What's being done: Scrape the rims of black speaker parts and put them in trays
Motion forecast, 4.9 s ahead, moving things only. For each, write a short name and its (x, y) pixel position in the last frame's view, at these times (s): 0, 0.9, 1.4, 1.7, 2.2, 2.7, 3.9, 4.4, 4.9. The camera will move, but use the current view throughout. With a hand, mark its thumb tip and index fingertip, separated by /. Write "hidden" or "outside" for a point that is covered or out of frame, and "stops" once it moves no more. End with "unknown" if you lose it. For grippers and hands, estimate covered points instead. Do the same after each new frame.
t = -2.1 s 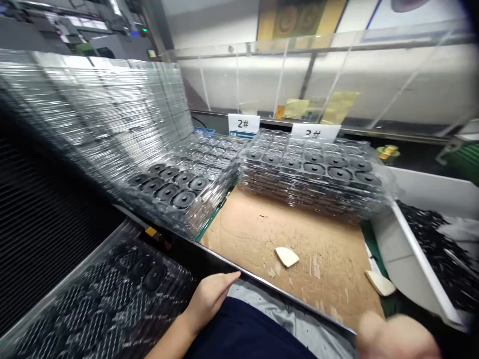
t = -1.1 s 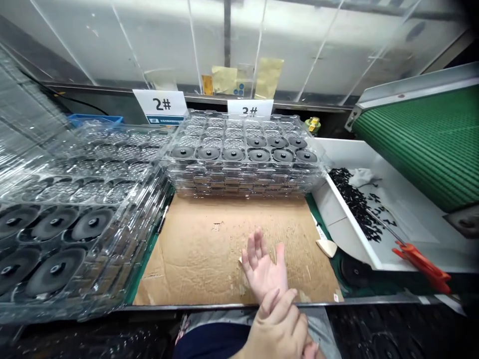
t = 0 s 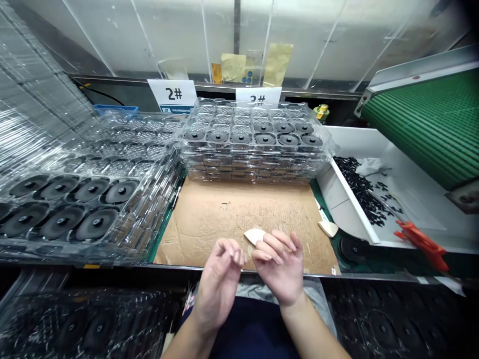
black speaker part: hidden hidden hidden hidden hidden hidden outside outside (389, 102)
left hand: (229, 251)/(233, 259) (240, 266)/(240, 264) (235, 260)/(234, 262) (236, 261)/(235, 259) (235, 257)/(237, 256) (207, 270)/(202, 280) (221, 216)/(219, 206) unknown
right hand: (295, 232)/(293, 252) (282, 280)/(285, 305) (273, 286)/(277, 313) (271, 286)/(275, 315) (273, 277)/(276, 305) (264, 249)/(266, 269) (351, 185)/(326, 188) outside (367, 152)/(385, 90)

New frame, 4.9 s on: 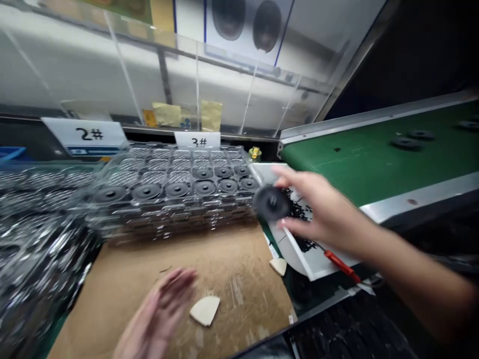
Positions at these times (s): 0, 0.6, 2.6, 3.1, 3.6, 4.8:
black speaker part: (272, 203) outside hidden hidden hidden hidden
black speaker part: (406, 144) hidden (401, 133) (379, 114) outside outside
white wedge-shaped sponge: (205, 310) (205, 310) (205, 310) (205, 310) (205, 310) (172, 353)
left hand: (161, 289)/(189, 271) (202, 320)/(230, 301) unknown
right hand: (281, 215)/(279, 169) outside/(229, 339) (393, 135)/(404, 128) (379, 109)/(387, 100) outside/(231, 329) (183, 353)/(174, 338)

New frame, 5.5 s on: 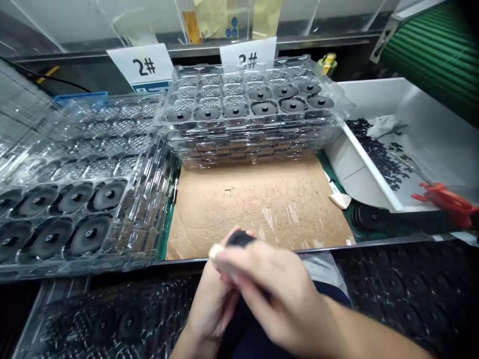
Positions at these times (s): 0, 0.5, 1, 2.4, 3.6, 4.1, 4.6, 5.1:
black speaker part: (239, 240) (277, 254) hidden (245, 248) (280, 270) (278, 267) (287, 262) (265, 247)
white wedge-shaped sponge: (219, 256) (314, 258) (374, 284) (259, 260) (278, 237) (310, 244) (305, 232) (313, 230)
left hand: (236, 263)/(238, 233) (275, 270)/(265, 229) unknown
right hand: (247, 273)/(224, 252) (313, 273)/(291, 258) (356, 289)/(329, 286) (263, 279)/(241, 258) (289, 235)/(278, 224) (310, 256)/(284, 258) (325, 276)/(297, 249) (316, 232)/(306, 212)

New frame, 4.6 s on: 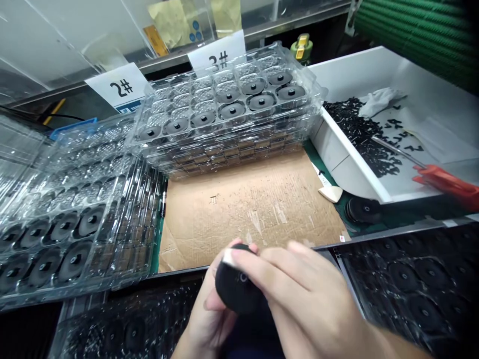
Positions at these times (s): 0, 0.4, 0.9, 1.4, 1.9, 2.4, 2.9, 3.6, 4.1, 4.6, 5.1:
black speaker part: (240, 280) (217, 266) (209, 281) (220, 298) (219, 281) (230, 305) (230, 273) (209, 260) (219, 274) (218, 300) (210, 291)
white wedge-shaped sponge: (229, 258) (269, 242) (190, 249) (176, 291) (261, 249) (242, 250) (207, 253) (202, 283) (224, 262) (171, 294) (243, 230)
left hand: (219, 290)/(233, 244) (202, 280)/(209, 238) (208, 276)/(214, 243) (204, 281)/(231, 251) (194, 295)/(220, 250) (217, 304)/(230, 262) (210, 275)/(232, 250) (202, 272)/(209, 242) (210, 287)/(217, 245) (202, 304)/(225, 257) (194, 310)/(215, 256)
right hand: (262, 300)/(234, 272) (274, 244)/(263, 223) (211, 278)/(193, 253) (212, 293)/(182, 294) (269, 248)/(260, 233) (237, 290)/(208, 284) (240, 262)/(212, 257) (213, 287)/(191, 270) (239, 282)/(216, 263) (215, 278)/(188, 278) (256, 239)/(240, 229)

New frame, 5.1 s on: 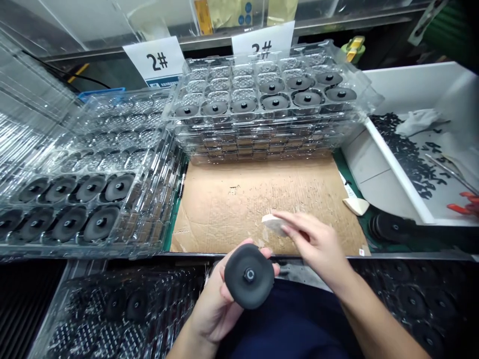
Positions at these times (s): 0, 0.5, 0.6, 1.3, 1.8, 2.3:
black speaker part: (249, 276) (249, 250) (241, 247) (238, 256) (244, 241) (240, 234)
white wedge-shaped sponge: (274, 223) (258, 241) (271, 224) (239, 239) (276, 242) (274, 221)
left hand: (236, 292)/(251, 243) (236, 260)/(242, 231) (230, 252)/(239, 229) (243, 257)/(242, 235) (239, 250)/(232, 216) (226, 241)/(230, 213)
right hand: (286, 235)/(272, 222) (278, 243)/(260, 232) (277, 229)/(265, 220) (262, 263)/(242, 242) (285, 268)/(266, 242) (285, 222)/(278, 208)

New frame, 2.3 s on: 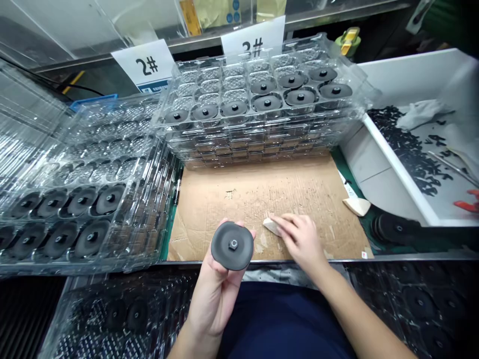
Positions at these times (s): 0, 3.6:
white wedge-shaped sponge: (272, 226) (296, 225)
left hand: (216, 256)/(223, 223) (351, 323)/(364, 330)
right hand: (282, 228)/(275, 213) (416, 237)/(424, 228)

